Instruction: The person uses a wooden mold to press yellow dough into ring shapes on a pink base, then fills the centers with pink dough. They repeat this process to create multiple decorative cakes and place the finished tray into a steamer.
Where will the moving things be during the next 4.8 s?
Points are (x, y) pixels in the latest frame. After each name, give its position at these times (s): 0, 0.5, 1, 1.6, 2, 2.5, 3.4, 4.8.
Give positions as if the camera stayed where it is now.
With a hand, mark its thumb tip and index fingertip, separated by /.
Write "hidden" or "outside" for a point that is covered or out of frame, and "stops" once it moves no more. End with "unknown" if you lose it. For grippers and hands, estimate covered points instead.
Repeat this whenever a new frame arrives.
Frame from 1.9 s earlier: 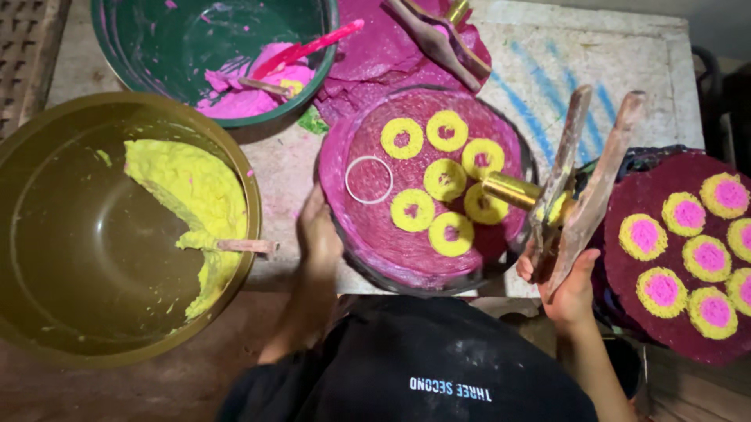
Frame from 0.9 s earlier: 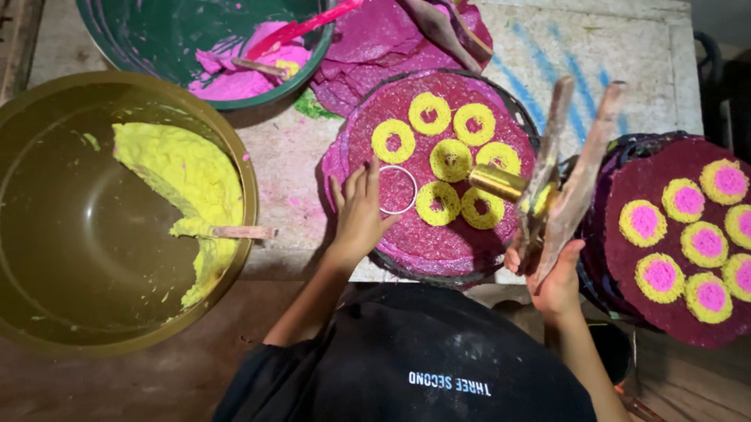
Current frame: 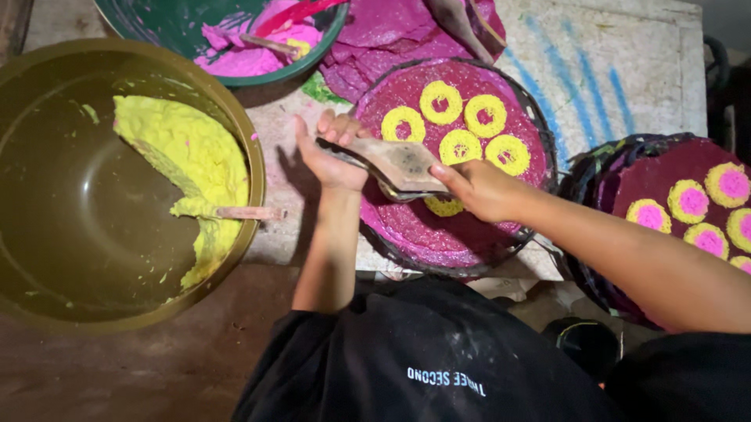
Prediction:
wooden press with yellow dough: (397, 164) (403, 151) (445, 162) (573, 169) (518, 61) (375, 2) (358, 11) (358, 11)
wooden press with pink dough: (464, 20) (464, 20) (464, 20) (464, 20) (464, 20) (464, 20) outside (417, 102)
white plastic ring: (406, 180) (406, 181) (406, 181) (412, 173) (337, 207) (314, 232) hidden (302, 232)
left hand: (293, 120)/(321, 133) (302, 96)/(328, 115) (350, 114)/(387, 115) (417, 201)/(397, 141) (349, 235)/(300, 181) (333, 248)/(288, 216) (353, 165)/(336, 136) (346, 42)/(356, 63)
right hand: (435, 171)/(453, 197) (437, 160)/(451, 172) (493, 163)/(506, 190) (602, 211)/(548, 220) (523, 120)/(511, 122) (366, 34)/(383, 30) (507, 10)/(497, 38) (459, 120)/(461, 137)

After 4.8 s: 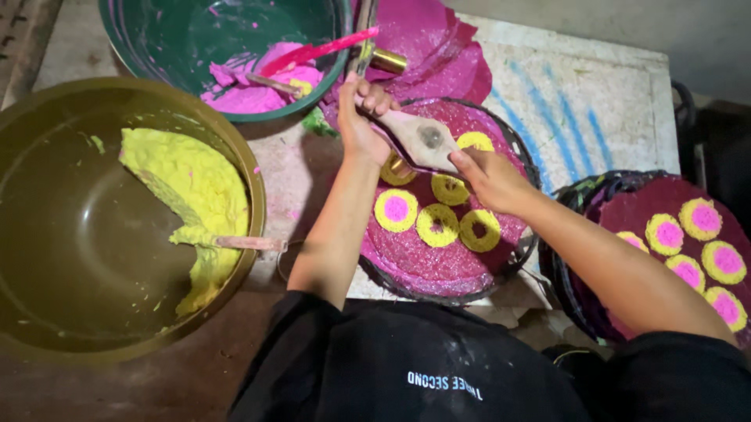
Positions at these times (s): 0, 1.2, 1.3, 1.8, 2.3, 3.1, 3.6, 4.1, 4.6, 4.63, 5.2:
wooden press with pink dough: (420, 141) (374, 408) (351, 409) (45, 319) (8, 33) outside outside outside outside outside (152, 156)
wooden-handled fork: (270, 82) (270, 82) (270, 82) (270, 82) (270, 82) (228, 65) (223, 57) (219, 52) (194, 59) (193, 57) (230, 135)
left hand: (351, 78)/(360, 97) (385, 378)/(382, 370) (355, 375)/(349, 375) (171, 344)/(192, 288) (133, 97)/(152, 96) (148, 26)/(112, 3) (148, 17)/outside (145, 15)/outside (120, 20)/outside (125, 25)/outside (252, 175)/(251, 137)
right hand: (458, 154)/(459, 169) (425, 366)/(391, 270) (420, 401)/(399, 330) (340, 214)/(344, 188) (296, 49)/(272, 17) (260, 79)/(265, 69) (273, 48)/(282, 53) (263, 87)/(267, 81) (269, 52)/(262, 45) (280, 49)/(272, 45) (275, 149)/(264, 141)

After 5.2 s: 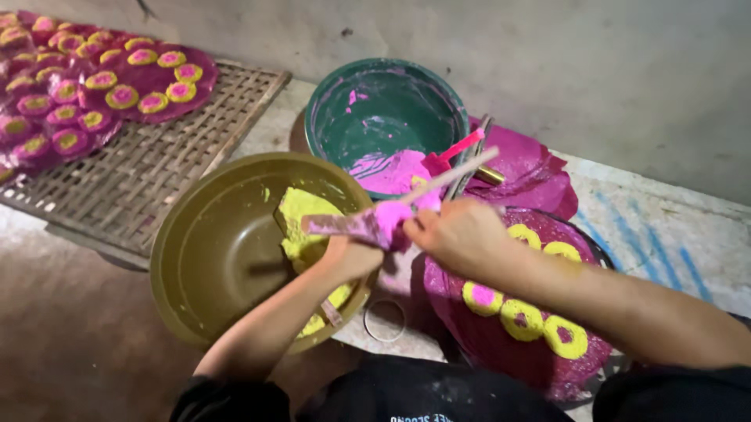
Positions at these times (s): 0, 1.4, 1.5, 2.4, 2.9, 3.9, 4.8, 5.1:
wooden press with pink dough: (385, 220) (432, 292) (435, 293) (415, 293) (373, 268) (389, 234) (278, 223) (437, 263)
wooden-handled fork: (411, 217) (483, 291) (457, 297) (464, 293) (453, 281) (422, 280) (407, 181) (410, 189)
left hand: (396, 247)/(402, 221) (443, 304)/(442, 285) (453, 304)/(450, 286) (423, 300)/(411, 253) (393, 280)/(392, 270) (395, 239)/(378, 207) (303, 251)/(293, 225) (417, 325)/(427, 298)
right hand: (428, 233)/(421, 226) (566, 325)/(527, 297) (507, 323)/(494, 304) (574, 345)/(535, 300) (535, 321)/(511, 295) (463, 308)/(448, 283) (442, 199)/(450, 204) (507, 232)/(472, 178)

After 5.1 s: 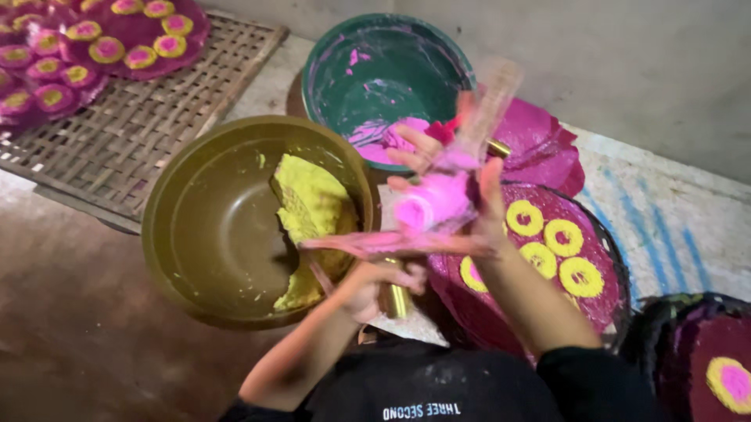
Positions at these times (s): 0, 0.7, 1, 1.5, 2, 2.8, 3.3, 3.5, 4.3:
wooden press with pink dough: (428, 217) (544, 342) (604, 314) (678, 342) (646, 314) (564, 320) (578, 296) (565, 291) (530, 250)
round black woven tray: (534, 267) (534, 267) (534, 267) (515, 274) (529, 260) stops
round pink sheet with cakes: (532, 264) (532, 264) (532, 264) (515, 269) (531, 260) (537, 258) stops
left hand: (406, 280)/(418, 254) (549, 367)/(553, 347) (540, 312)/(570, 297) (451, 210)/(455, 202) (464, 285)/(449, 256) (487, 219)/(545, 209) (514, 212)/(529, 210) (504, 208)/(517, 210) (467, 168)/(483, 171)
right hand: (502, 183)/(469, 126) (598, 390)/(647, 328) (638, 409)/(593, 340) (636, 417)/(627, 373) (613, 393)/(622, 368) (618, 355)/(553, 364) (622, 329)/(583, 354) (602, 323)/(573, 359) (561, 275)/(540, 302)

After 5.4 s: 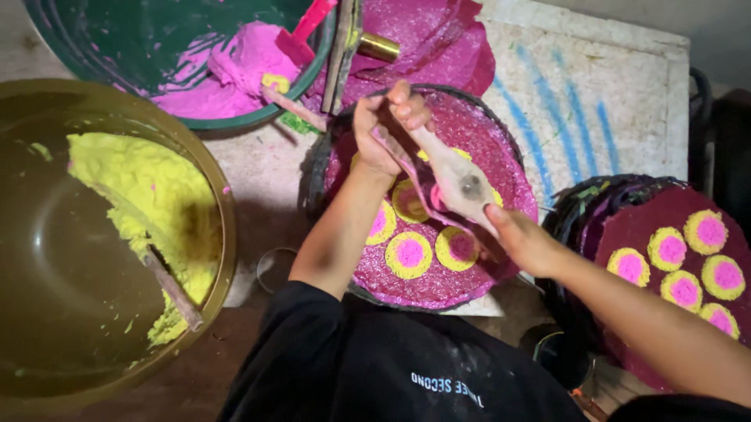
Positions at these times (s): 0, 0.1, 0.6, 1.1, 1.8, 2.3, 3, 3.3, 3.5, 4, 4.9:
wooden press with pink dough: (460, 188) (466, 183) (503, 155) (485, 142) (459, 125) (428, 131) (406, 144) (531, 68) (550, 82) (532, 106) (540, 105)
left hand: (376, 99)/(393, 103) (381, 91)/(398, 98) (425, 56)/(441, 64) (421, 46)/(436, 56) (368, 38)/(387, 48) (333, 43)/(372, 44) (321, 59)/(363, 66) (320, 153)/(346, 142) (333, 210)/(336, 196) (351, 213)/(342, 201) (356, 204)/(361, 177)
right hand: (494, 206)/(481, 240) (495, 203)/(483, 236) (543, 175)/(520, 213) (519, 162)/(514, 191) (488, 140)/(481, 167) (472, 143)/(449, 183) (438, 161)/(425, 168) (547, 120)/(533, 142) (544, 113)/(570, 115) (518, 165)/(526, 156) (505, 176)/(507, 173)

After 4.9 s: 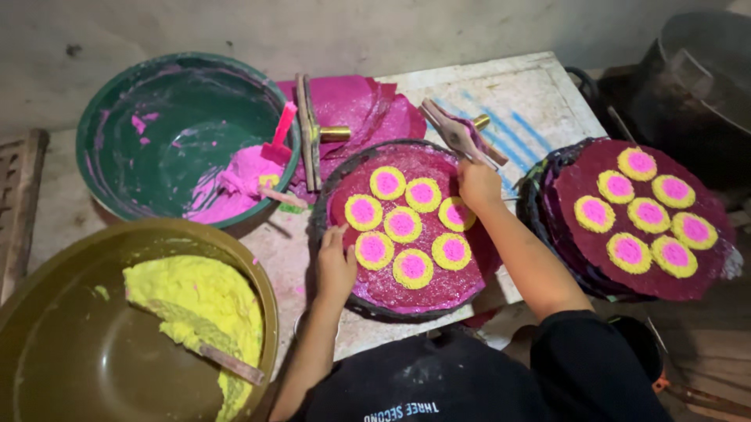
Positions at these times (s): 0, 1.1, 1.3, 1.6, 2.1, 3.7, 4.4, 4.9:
round pink sheet with cakes: (407, 229) (637, 194) (621, 192) (583, 190) (583, 190) outside outside outside
stack of cake trays with string handles: (634, 220) (634, 220) (634, 220) (634, 220) (603, 205) outside outside outside
left hand: (351, 246)/(345, 223) (576, 183)/(581, 153) (560, 173)/(561, 148) (518, 258)/(504, 251) (556, 224)/(554, 217) outside outside (620, 105)/(600, 104)
right hand: (462, 177)/(462, 175) outside outside (731, 200)/(730, 206) (731, 199)/(728, 198) outside outside outside

